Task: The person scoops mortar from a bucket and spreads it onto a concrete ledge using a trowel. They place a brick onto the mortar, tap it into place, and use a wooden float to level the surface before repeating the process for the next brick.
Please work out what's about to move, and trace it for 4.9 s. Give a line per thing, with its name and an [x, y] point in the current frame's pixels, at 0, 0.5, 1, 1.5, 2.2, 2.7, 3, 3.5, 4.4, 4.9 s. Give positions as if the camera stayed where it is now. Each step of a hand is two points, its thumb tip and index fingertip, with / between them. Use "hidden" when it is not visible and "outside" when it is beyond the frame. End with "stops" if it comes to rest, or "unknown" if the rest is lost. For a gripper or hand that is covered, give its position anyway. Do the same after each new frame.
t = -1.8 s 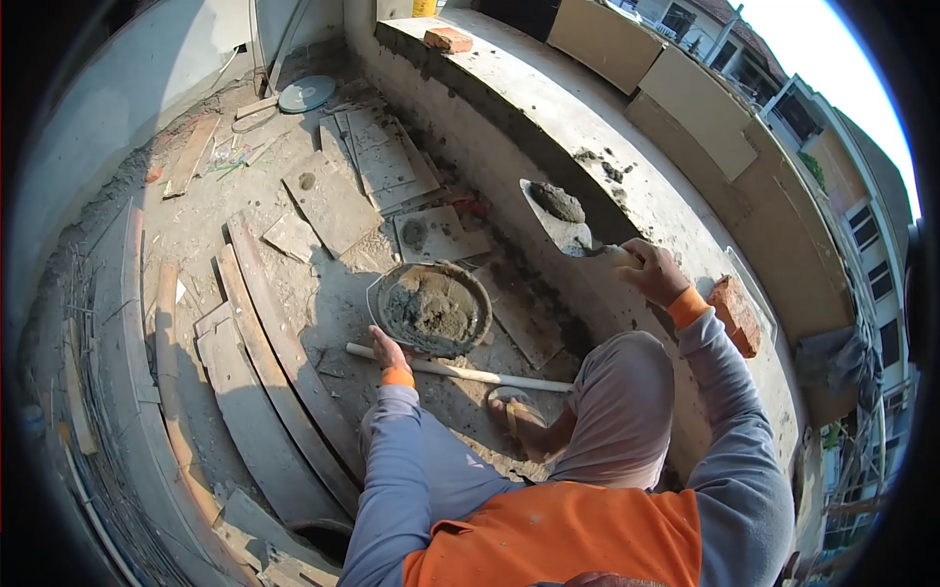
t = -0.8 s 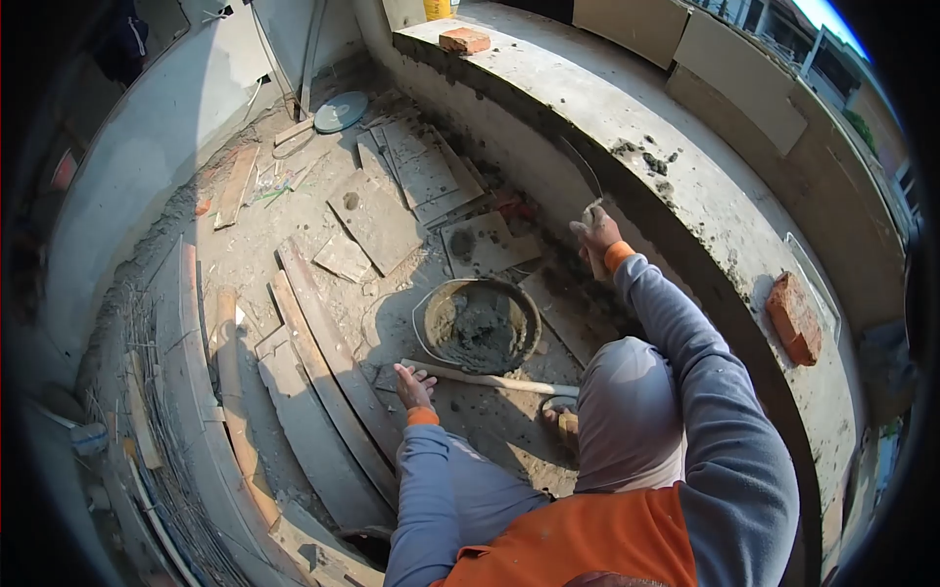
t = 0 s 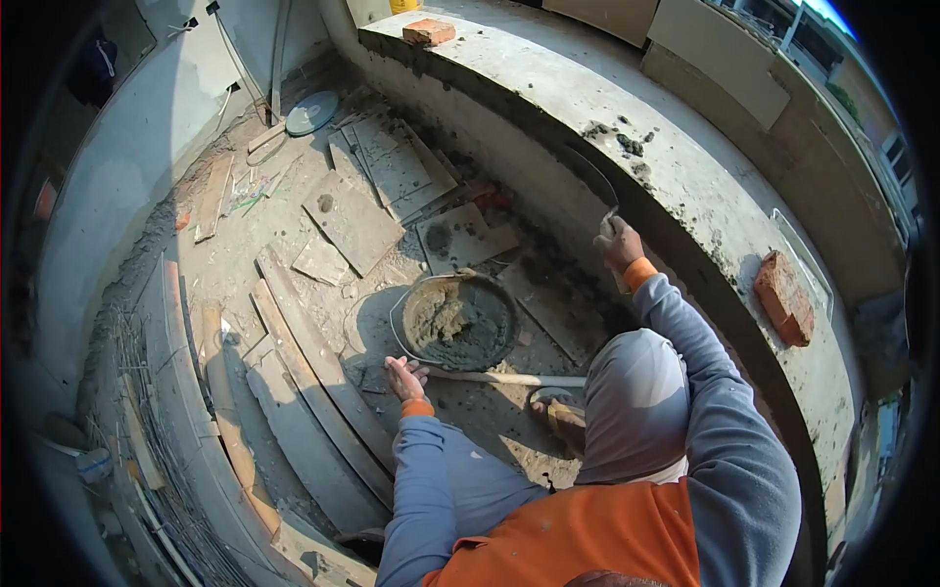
steel trowel with wooden handle: [605, 195] [612, 216] [621, 200] [591, 192] [618, 241] [658, 230] [591, 170] [615, 243] [503, 313] [503, 313]
left hand: [385, 356]/[404, 355] [377, 361]/[396, 358] [363, 370]/[383, 366] [364, 373]/[383, 369] [374, 362]/[393, 358] [370, 362]/[391, 354] [371, 360]/[392, 352] [363, 367]/[385, 359] [372, 366]/[376, 360] [381, 360]/[382, 357]
right hand: [600, 241]/[606, 230] [611, 257]/[620, 244] [609, 236]/[615, 237] [586, 225]/[589, 233] [615, 280]/[620, 278] [636, 277]/[649, 264] [585, 210]/[597, 199] [612, 272]/[618, 279] [783, 307]/[805, 281] [788, 313]/[796, 301]

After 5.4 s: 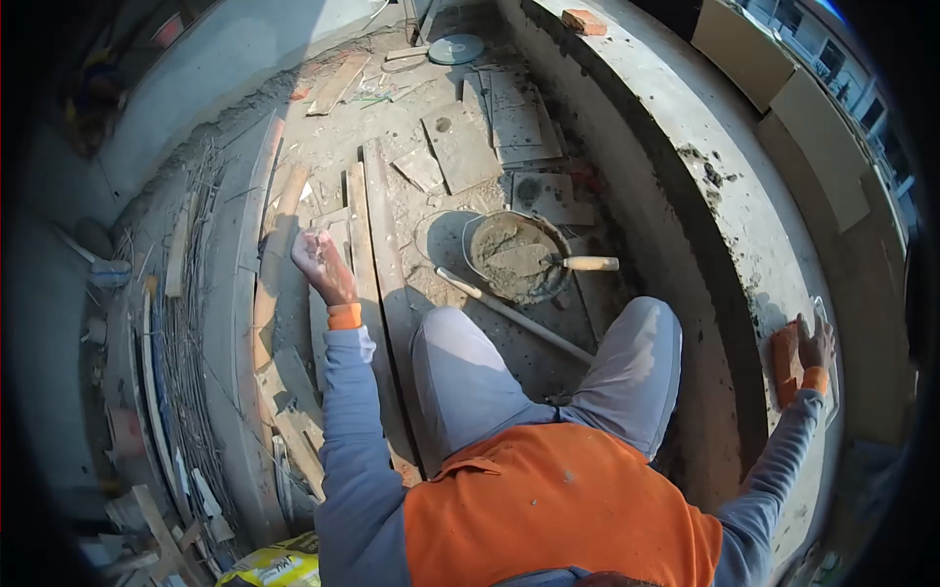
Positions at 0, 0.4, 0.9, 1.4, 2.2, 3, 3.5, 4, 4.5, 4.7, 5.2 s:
long wooden float: [295, 418] [312, 430] [311, 424] [313, 423] [313, 419] [317, 421] [315, 429] [311, 406] [310, 413] [307, 418] [266, 374]
left hand: [324, 238]/[307, 233] [283, 410]/[262, 412] [311, 436]/[283, 441] [309, 433]/[281, 441] [311, 433]/[282, 443] [312, 436]/[290, 437] [311, 437]/[299, 436] [310, 402]/[292, 406] [309, 438]/[281, 446] [306, 435]/[274, 440] [279, 370]/[247, 363]
right hand: [801, 330]/[811, 315] [748, 242]/[744, 231] [782, 320]/[781, 315] [786, 371]/[790, 360] [781, 345]/[789, 330] [793, 322]/[800, 307] [802, 332]/[809, 329] [799, 334]/[806, 329] [792, 339]/[801, 328] [791, 340]/[801, 327] [799, 328]/[812, 321]

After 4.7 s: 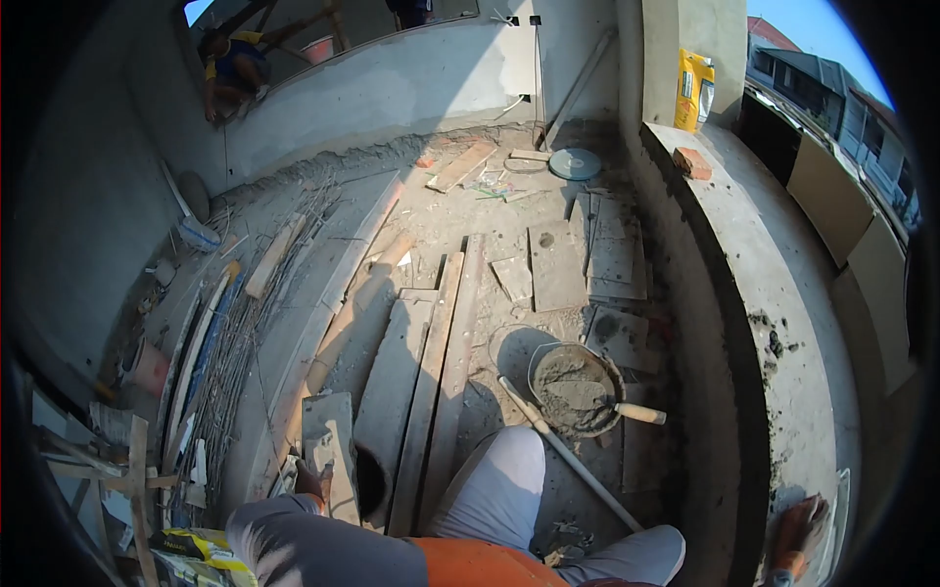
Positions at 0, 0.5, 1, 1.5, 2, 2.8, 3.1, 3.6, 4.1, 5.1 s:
long wooden float: [329, 455] [341, 427] [726, 338] [729, 450] [735, 440] [735, 378] [741, 452] [724, 380] [730, 377] [743, 429]
left hand: [324, 470]/[293, 460] [328, 413]/[302, 393] [730, 303]/[685, 290] [730, 440]/[718, 442] [734, 434]/[720, 435] [730, 350]/[719, 363] [738, 435]/[727, 429] [727, 361]/[709, 351] [730, 350]/[711, 347] [740, 410]/[722, 390]
right hand: [803, 514]/[817, 502] [812, 505]/[828, 497] [811, 508]/[826, 496] [813, 503]/[823, 491] [812, 502]/[823, 490] [811, 498]/[824, 489] [811, 497]/[823, 488] [702, 389]/[707, 367] [804, 478]/[814, 467] [810, 490]/[823, 486]

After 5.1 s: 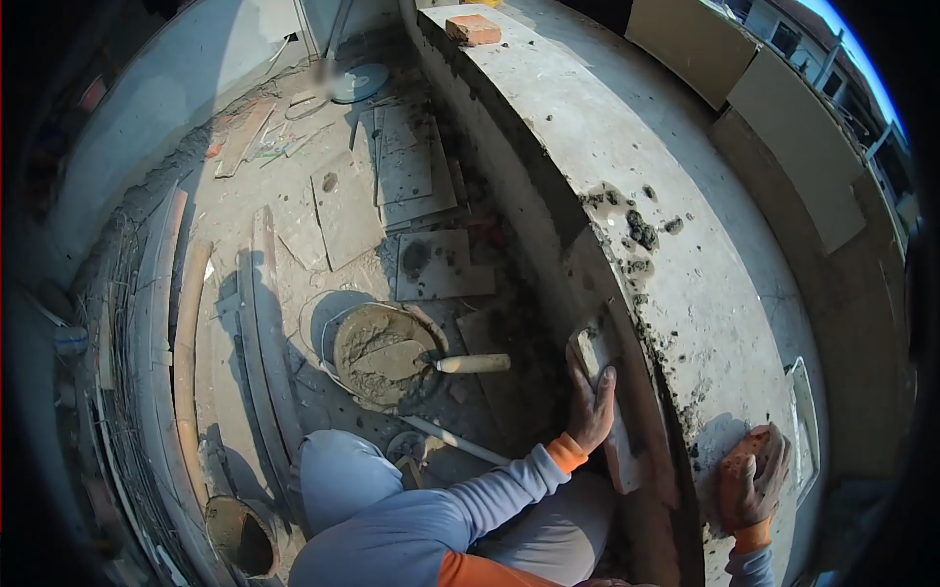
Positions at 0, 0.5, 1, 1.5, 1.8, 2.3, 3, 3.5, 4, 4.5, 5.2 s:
long wooden float: [617, 374] [578, 285] [543, 238] [547, 260] [605, 357] [583, 292] [525, 208] [593, 319] [549, 250] [670, 389] [72, 284]
left hand: [602, 351]/[567, 320] [552, 258]/[524, 249] [521, 200]/[494, 198] [528, 217]/[502, 214] [588, 334]/[554, 310] [563, 271]/[530, 257] [509, 169]/[487, 171] [585, 307]/[552, 285] [527, 216]/[509, 207] [652, 474]/[609, 411] unknown
right hand: [751, 457]/[772, 430] [750, 456]/[773, 427] [747, 451]/[771, 424] [748, 450]/[770, 424] [749, 453]/[771, 426] [749, 454]/[771, 425] [750, 452]/[777, 423] [749, 457]/[773, 426] [749, 453]/[775, 423] [768, 460]/[776, 433] [764, 470]/[778, 448]

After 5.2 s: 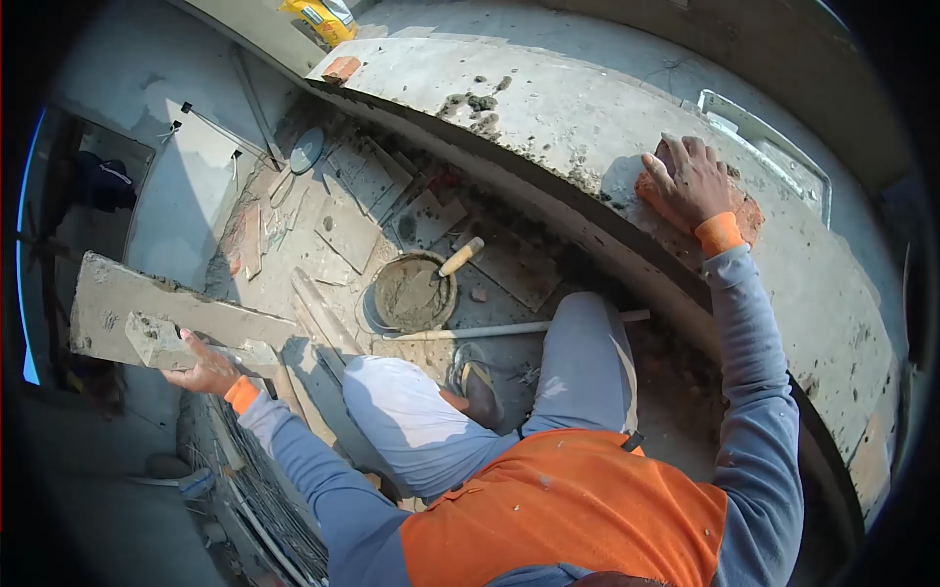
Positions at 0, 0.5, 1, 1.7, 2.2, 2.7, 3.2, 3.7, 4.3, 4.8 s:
steel trowel with wooden handle: [439, 273] [439, 273] [439, 273] [439, 273] [439, 273] [439, 273] [439, 273] [344, 250] [316, 262] [313, 260]
black mortar bucket with wire handle: [411, 295] [411, 295] [411, 295] [411, 295] [411, 295] [411, 295] [382, 293] [306, 273] [298, 283] [297, 280]
long wooden float: [184, 330] [245, 410] [262, 407] [282, 388] [320, 385] [337, 403] [332, 412] stops
left hand: [185, 329]/[161, 350] [246, 416]/[221, 426] [265, 415]/[241, 419] [277, 398]/[253, 397] [315, 385]/[297, 375] [341, 349]/[331, 350] [348, 267]/[346, 282] [283, 250]/[292, 261] [272, 284]/[286, 291] [270, 283]/[279, 285]
right hand: [650, 161]/[670, 144] [594, 192]/[603, 145] [576, 189]/[563, 158] [552, 205]/[554, 160] [545, 200]/[544, 158] [541, 200]/[541, 158] [539, 202]/[535, 155] [551, 194]/[557, 145] [524, 198]/[536, 144] [503, 193]/[524, 145]

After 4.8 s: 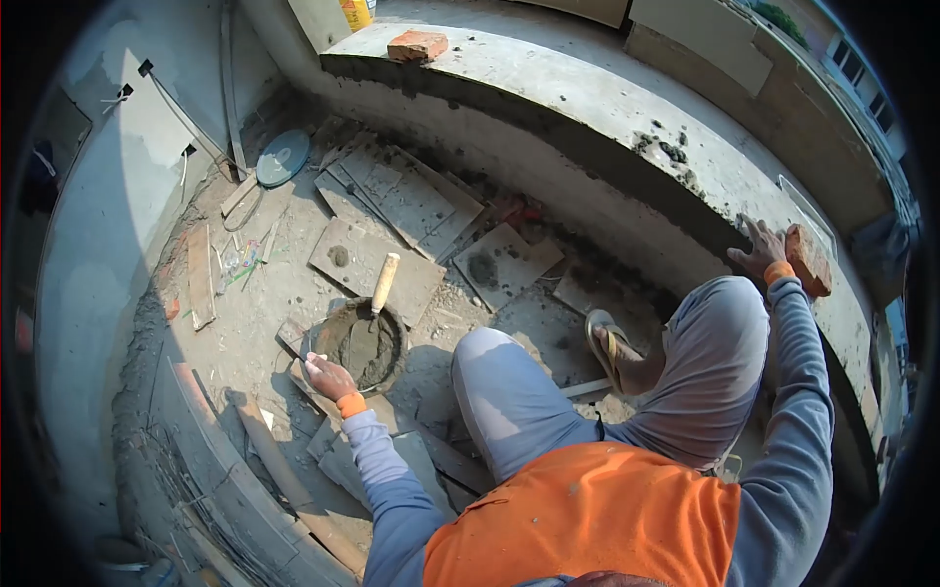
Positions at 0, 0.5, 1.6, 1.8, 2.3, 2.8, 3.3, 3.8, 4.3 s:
steel trowel with wooden handle: [374, 311] [374, 311] [374, 311] [393, 322] [397, 329] [384, 332] [376, 350] [392, 365] [409, 327]
black mortar bucket with wire handle: [357, 346] [358, 350] [376, 379] [380, 380] [383, 388] [381, 385] [378, 378] [379, 374] [392, 353]
left hand: [309, 354]/[317, 355] [342, 331]/[347, 333] [354, 367]/[377, 368] [349, 382]/[371, 381] [352, 396]/[369, 391] [352, 389]/[369, 385] [344, 416]/[342, 419] [343, 419]/[362, 420] [360, 391]/[377, 388]
right hand: [734, 255]/[746, 216] [594, 159]/[595, 118] [425, 302]/[396, 274] [423, 311]/[391, 287] [410, 306]/[397, 280] [384, 331]/[376, 316] [373, 347]/[365, 333] [394, 368]/[386, 355] [425, 308]/[424, 303]

